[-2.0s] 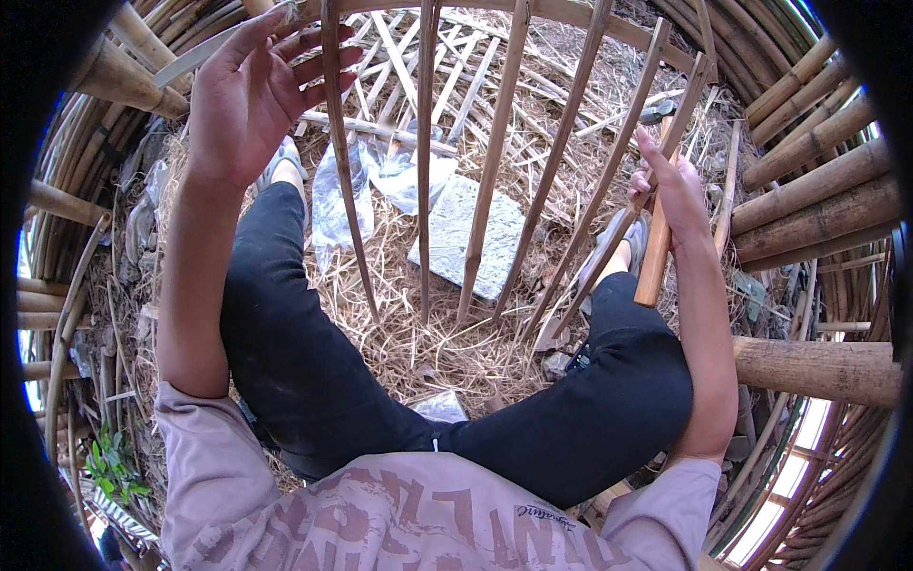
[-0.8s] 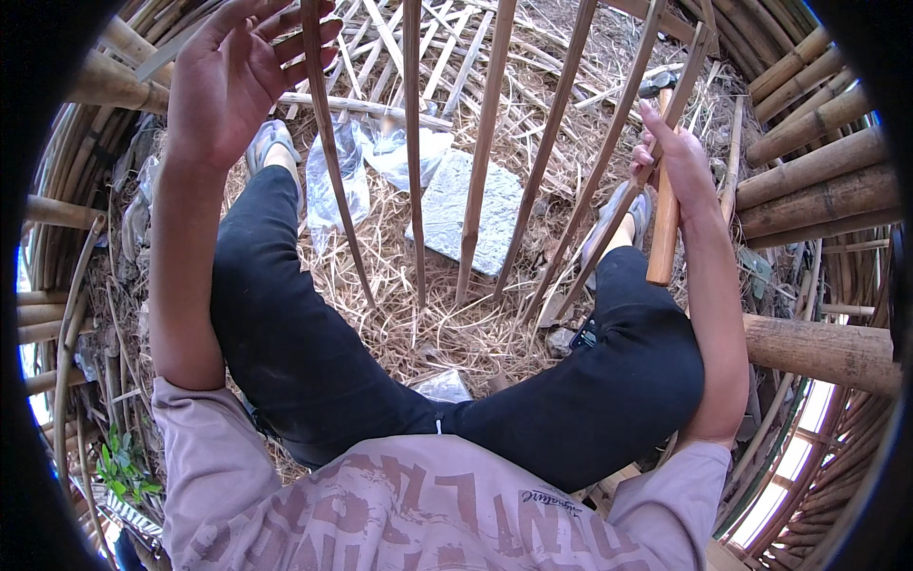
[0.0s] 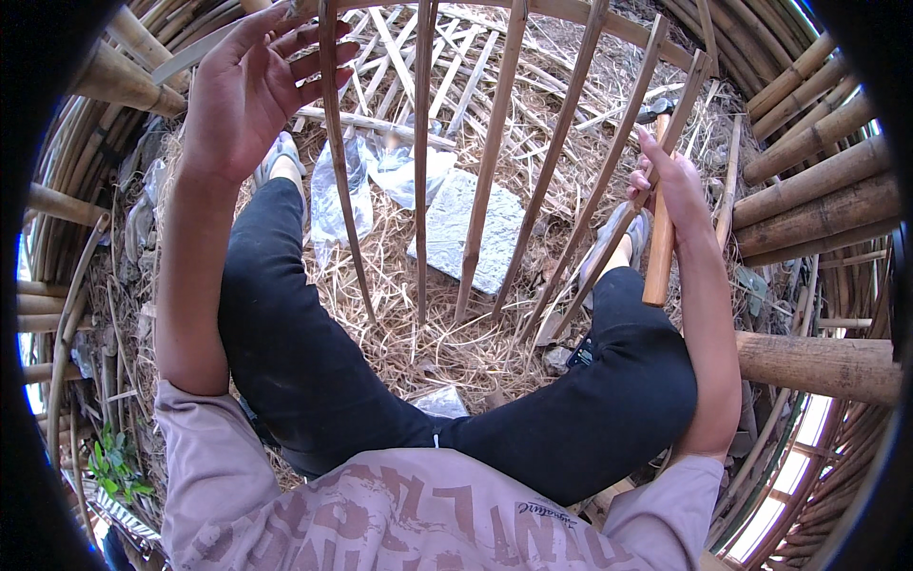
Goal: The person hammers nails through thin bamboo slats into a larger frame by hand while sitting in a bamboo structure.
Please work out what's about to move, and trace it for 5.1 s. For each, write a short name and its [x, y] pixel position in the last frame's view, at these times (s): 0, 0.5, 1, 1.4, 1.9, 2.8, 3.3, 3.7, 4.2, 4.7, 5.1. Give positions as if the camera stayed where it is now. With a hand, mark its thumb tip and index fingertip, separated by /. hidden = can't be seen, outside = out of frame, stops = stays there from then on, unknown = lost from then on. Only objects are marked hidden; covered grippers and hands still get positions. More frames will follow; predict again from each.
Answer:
bamboo slat frame: [488, 143] [488, 142] [489, 142] [483, 120] [567, 51] outside [488, 46] [424, 140] [400, 155] [395, 161] [402, 171]
wooden-handled hammer: [663, 194] [664, 194] [664, 195] [658, 198] [654, 189] [632, 173] [673, 212] [690, 250] [684, 252] [679, 251] [687, 256]
left hand: [257, 19]/[321, 10] [254, 21]/[317, 13] [255, 23]/[316, 10] outside unknown
right hand: [638, 129]/[644, 150] [638, 131]/[644, 152] [637, 131]/[643, 155] [628, 138]/[625, 154] [623, 142]/[642, 127] [595, 144]/[618, 131] [648, 172]/[665, 177] [670, 218]/[687, 224] [658, 218]/[675, 224] [654, 218]/[670, 225] [663, 220]/[677, 228]

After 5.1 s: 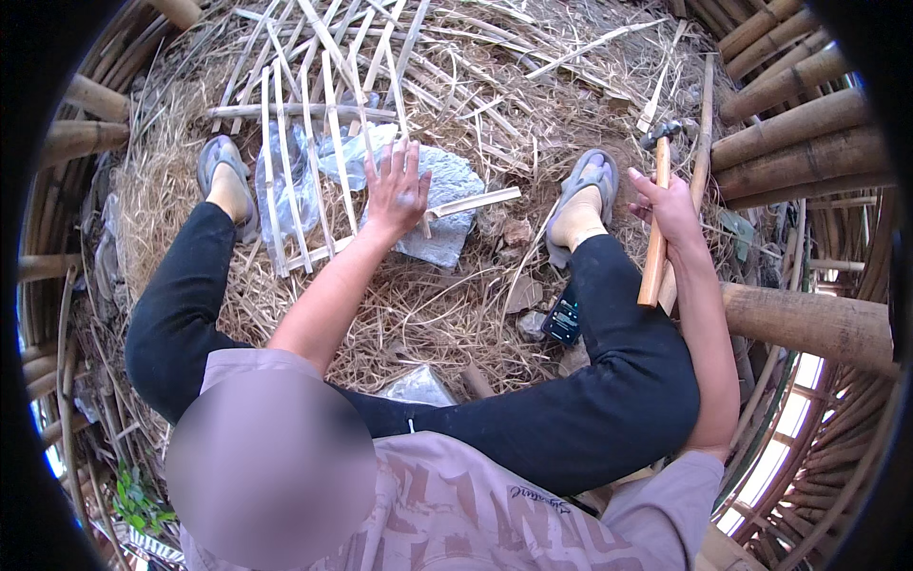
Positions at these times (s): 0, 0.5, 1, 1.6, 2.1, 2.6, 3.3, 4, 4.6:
bamboo slat frame: [340, 154] [340, 165] [341, 171] [343, 175] [344, 172] [346, 176] [343, 170] [362, 148] [375, 146]
wooden-handled hammer: [660, 208] [654, 208] [646, 221] [643, 204] [609, 219] [533, 184] [516, 190] [528, 205] [539, 211]
left hand: [430, 176]/[417, 146] [409, 180]/[383, 160] [415, 182]/[390, 158] [414, 182]/[391, 157] [412, 182]/[390, 158] [414, 186]/[392, 160] [390, 183]/[378, 170] [413, 165]/[396, 143] [429, 173]/[405, 144]
right hand: [629, 170]/[646, 178] [621, 171]/[637, 180] [629, 187]/[628, 208] [612, 180]/[614, 197] [586, 190]/[589, 201] [513, 166]/[526, 167] [501, 173]/[514, 170] [517, 184]/[532, 189] [529, 188]/[543, 194]

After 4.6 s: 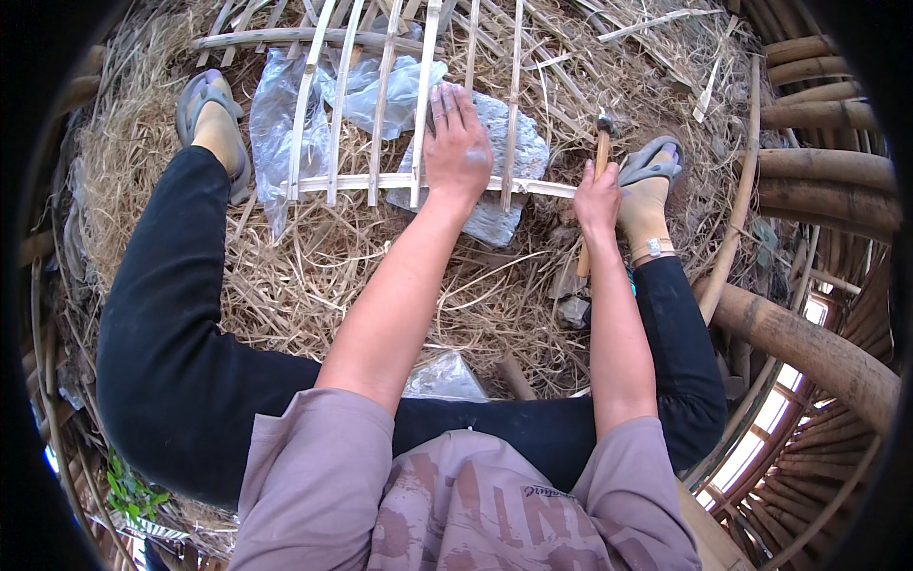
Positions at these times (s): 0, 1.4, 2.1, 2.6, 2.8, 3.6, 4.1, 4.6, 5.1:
wooden-handled hammer: [596, 188] [599, 196] [599, 194] [605, 195] [623, 198] [574, 265] [557, 261] stops
left hand: [481, 127]/[456, 88] [503, 132]/[471, 92] [527, 146]/[478, 91] [526, 149]/[482, 94] [523, 149]/[478, 95] [531, 150]/[485, 94] unknown
right hand: [590, 161]/[602, 171] [596, 167]/[605, 177] [591, 162]/[604, 172] [601, 162]/[607, 174] [621, 169]/[620, 182] [574, 248]/[575, 254] [551, 241]/[555, 251] stops

